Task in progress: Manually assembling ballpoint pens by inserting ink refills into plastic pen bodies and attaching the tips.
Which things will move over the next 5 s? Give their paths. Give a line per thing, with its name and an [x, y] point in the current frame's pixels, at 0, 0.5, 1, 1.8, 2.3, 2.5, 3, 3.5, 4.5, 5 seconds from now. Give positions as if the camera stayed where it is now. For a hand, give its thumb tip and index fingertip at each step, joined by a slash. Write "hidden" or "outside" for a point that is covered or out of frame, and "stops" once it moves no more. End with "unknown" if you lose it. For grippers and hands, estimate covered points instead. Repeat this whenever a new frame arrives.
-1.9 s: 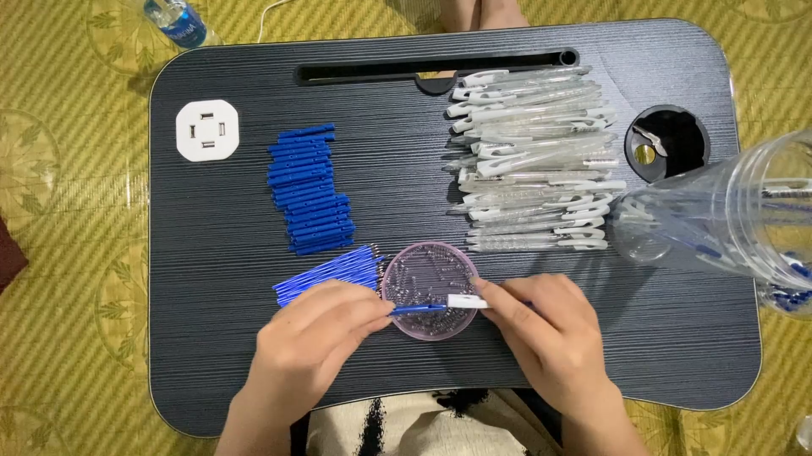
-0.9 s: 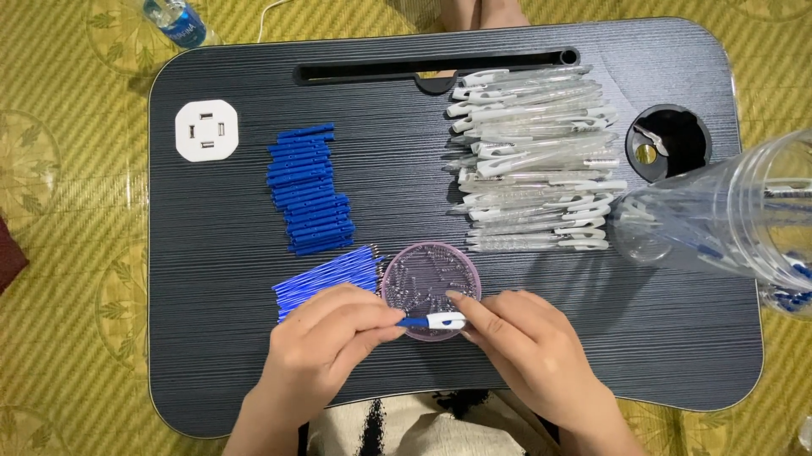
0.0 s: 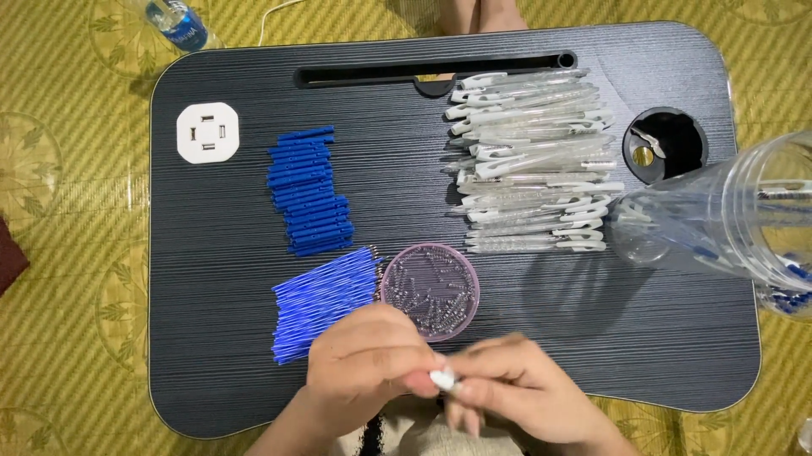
clear pen barrel with white clip: [454, 384] [529, 403] hidden hidden hidden hidden hidden hidden hidden hidden
clear pen barrel with white clip: hidden hidden hidden [551, 262] [552, 291] [537, 287] [526, 291] [527, 290] [521, 287] [518, 286]
left hand: [442, 393]/[441, 365] [422, 437]/[446, 342] [408, 406]/[440, 335] [409, 287]/[428, 256] [435, 293]/[432, 285] [442, 303]/[438, 296] [338, 268]/[329, 251] [306, 269]/[300, 255] [302, 280]/[295, 268] [301, 287]/[290, 283]
right hand: [456, 391]/[427, 382] [535, 436]/[504, 381] [811, 266]/[768, 242] [549, 271]/[561, 257] [545, 295]/[551, 281] [536, 293]/[535, 279] [547, 281]/[530, 275] [553, 277]/[536, 271] [547, 278]/[533, 269] [545, 277]/[531, 266]

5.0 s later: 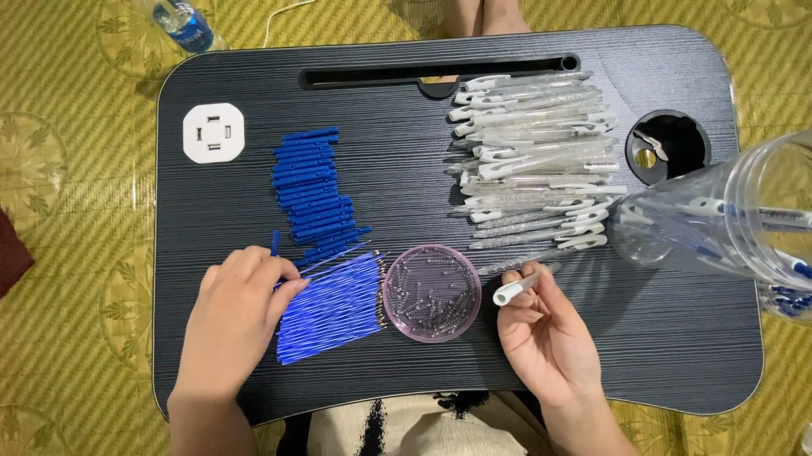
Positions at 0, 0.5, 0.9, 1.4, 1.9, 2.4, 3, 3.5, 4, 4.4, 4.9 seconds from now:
clear pen barrel with white clip: [520, 286] [510, 286] [527, 284] [496, 299] [517, 298] [505, 340] [501, 363] [520, 408] hidden hidden hidden
blue pen plunger: [275, 244] [311, 273] [322, 270] [361, 343] [441, 324] [404, 348] [414, 357] [423, 366] hidden hidden hidden
blue ink refill: [325, 262] [391, 299] [399, 297] [498, 298] [520, 298] [520, 340] [509, 360] [526, 411] hidden hidden hidden
clear pen barrel with white clip: [543, 255] [543, 255] [543, 255] [543, 255] [543, 255] [543, 255] [543, 255] [543, 255] [543, 255] [543, 255] [569, 265]
left hand: [303, 286]/[292, 282] [337, 318]/[332, 304] [347, 322]/[343, 301] [403, 365]/[410, 343] [419, 344]/[417, 326] [376, 362]/[364, 341] [448, 402]/[437, 381] [430, 374]/[429, 354] [436, 371]/[448, 342] [414, 333]/[425, 314] [420, 288]/[415, 274]
right hand: [547, 278]/[533, 266] [521, 286]/[517, 281] [536, 285]/[533, 278] [516, 294]/[501, 283] [540, 295]/[529, 286] [516, 353]/[520, 338] [518, 347]/[515, 369] [526, 430]/[513, 404] [805, 260]/[794, 264] [563, 285]/[574, 252] [568, 276]/[578, 265]

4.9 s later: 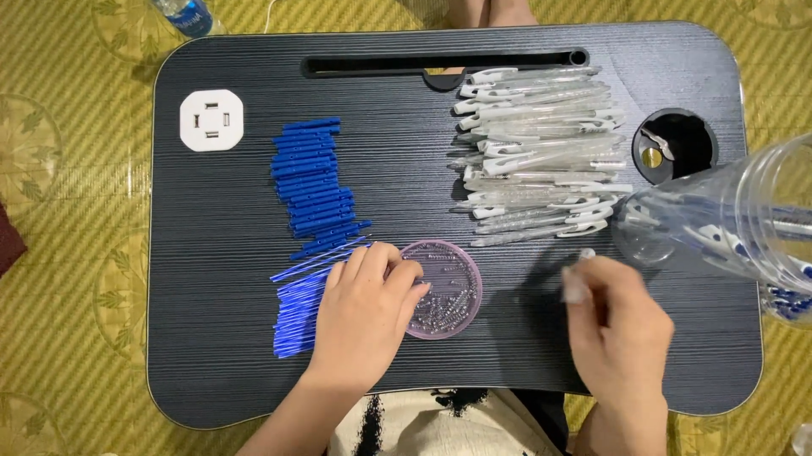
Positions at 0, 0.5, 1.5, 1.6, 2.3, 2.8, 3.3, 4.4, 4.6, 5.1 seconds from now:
clear pen barrel with white clip: [580, 272] [593, 302] [522, 299] [522, 299] [517, 298] [514, 301] [485, 317] [510, 297] [505, 299] [472, 361]
blue ink refill: hidden hidden hidden hidden [332, 263] [378, 303] [452, 326] [512, 297] [510, 299] [479, 364]
blue pen plunger: hidden hidden hidden hidden hidden hidden hidden [398, 301] [404, 304] [405, 338]
left hand: [422, 289]/[418, 275] [427, 297]/[424, 290] [309, 271]/[294, 246] [295, 273]/[285, 258] [296, 287]/[287, 280] [324, 322]/[319, 316] [370, 356]/[342, 292] [361, 324]/[359, 308] [366, 326]/[362, 311] [387, 325]/[389, 323]
right hand: [572, 280]/[583, 270] [597, 298]/[600, 294] [548, 291]/[543, 295] [549, 290]/[542, 294] [546, 295]/[545, 292] [534, 301]/[528, 300] [506, 313]/[499, 312] [536, 297]/[525, 295] [531, 298]/[519, 298] [471, 378]/[480, 363]

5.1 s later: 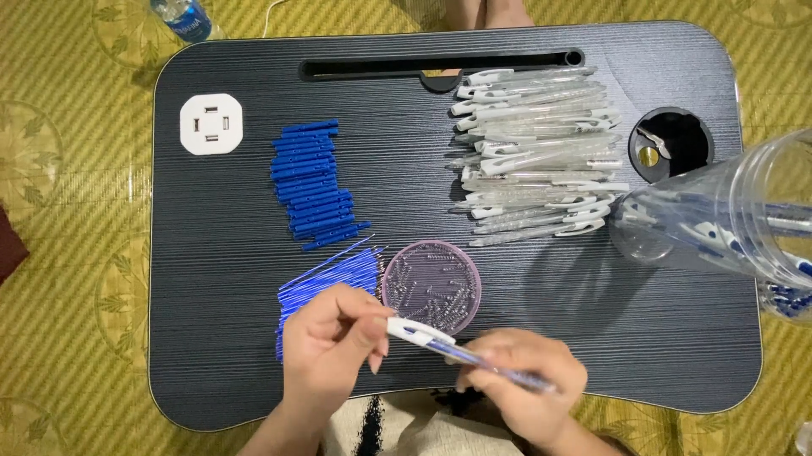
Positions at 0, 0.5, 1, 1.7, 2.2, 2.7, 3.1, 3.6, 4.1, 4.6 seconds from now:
clear pen barrel with white clip: [469, 356] [491, 363] hidden hidden hidden hidden hidden hidden hidden hidden
blue ink refill: [477, 360] [498, 361] hidden hidden hidden hidden hidden hidden hidden hidden
blue pen plunger: [403, 335] [404, 373] hidden hidden hidden hidden hidden hidden hidden hidden
clear pen barrel with white clip: [538, 234] [538, 234] [538, 234] [534, 230] [591, 291] [549, 293] [538, 309] [533, 299] [526, 295] [517, 297]
blue ink refill: hidden hidden hidden [326, 257] [326, 257] [326, 257] [332, 255] [338, 253] [409, 296] [506, 299]
left hand: [385, 322]/[387, 320] [415, 387]/[404, 370] [421, 392]/[436, 338] [403, 344]/[409, 331] [428, 259]/[425, 248] [447, 297]/[446, 292] [373, 278]/[365, 266] [320, 273]/[319, 251] [369, 312]/[379, 286] [322, 267]/[320, 242]
right hand: [469, 374]/[477, 359] [499, 365]/[497, 362] [770, 389]/[800, 394] [544, 272]/[539, 228] [584, 281]/[587, 280] [572, 282]/[554, 284] [573, 273]/[553, 285] [577, 271]/[557, 281] [554, 286]/[536, 289] [561, 275]/[542, 281]

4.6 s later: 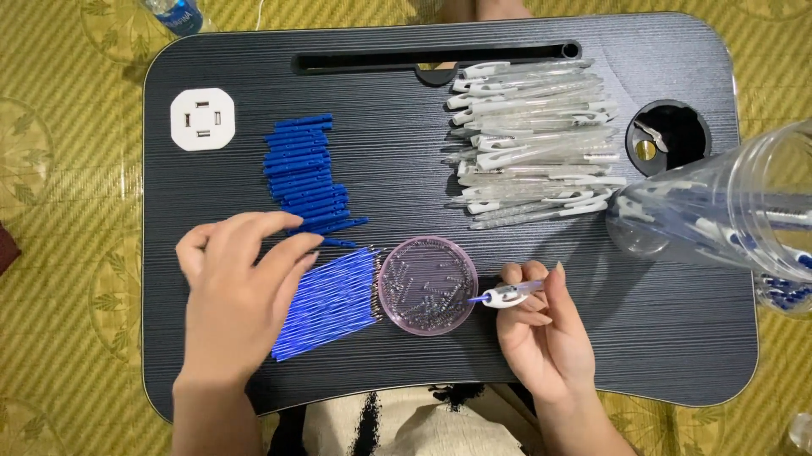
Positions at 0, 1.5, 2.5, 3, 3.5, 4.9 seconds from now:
clear pen barrel with white clip: [515, 293] [499, 296] [452, 352] [611, 394] hidden hidden
blue ink refill: [505, 294] [505, 295] [460, 357] [618, 396] hidden hidden
blue pen plunger: [330, 242] [404, 300] [460, 346] [480, 363] hidden hidden
left hand: [319, 263]/[316, 238] [375, 326]/[382, 309] [385, 309]/[392, 316] [450, 444]/[439, 375] [436, 433]/[438, 376] [336, 286]/[322, 261]
right hand: [560, 270]/[540, 276] [532, 284]/[511, 286] [470, 386]/[464, 379] [656, 386]/[638, 356] [806, 300]/[786, 323] [583, 291]/[585, 280]

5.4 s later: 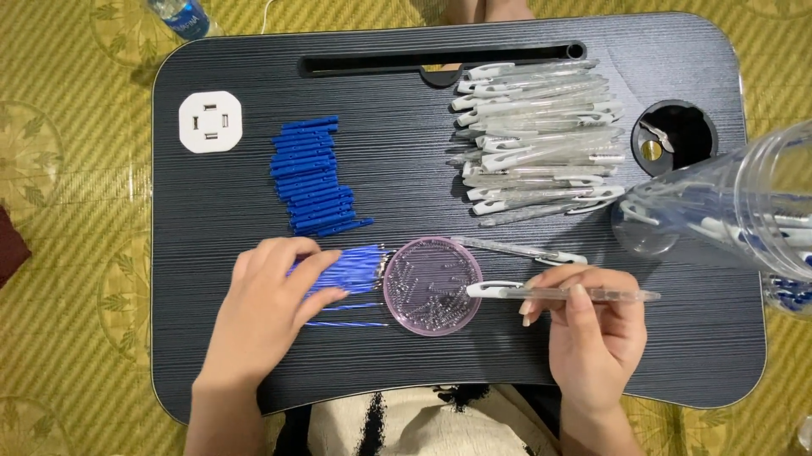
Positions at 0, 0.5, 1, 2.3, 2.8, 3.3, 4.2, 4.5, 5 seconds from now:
clear pen barrel with white clip: [563, 293] [551, 293] [555, 294] [527, 284] [517, 283] [502, 300] [482, 305] [500, 299] [495, 295]
blue ink refill: [340, 324] [340, 324] [340, 324] [340, 324] [372, 322] [408, 320] [422, 338] [508, 294] [505, 290]
left hand: [346, 296]/[335, 258] [405, 300]/[415, 287] [435, 305]/[436, 295] [359, 345]/[348, 324] [343, 308]/[344, 308] [380, 331]/[389, 317] [400, 409]/[354, 336] [317, 244]/[313, 233] [314, 243]/[306, 233]
right hand: [577, 293]/[577, 281] [562, 291]/[566, 280] [575, 292]/[574, 284] [564, 270]/[550, 262] [555, 275]/[546, 271] [531, 295]/[525, 293] [519, 286]/[507, 287] [542, 279]/[530, 274] [535, 280]/[526, 273]

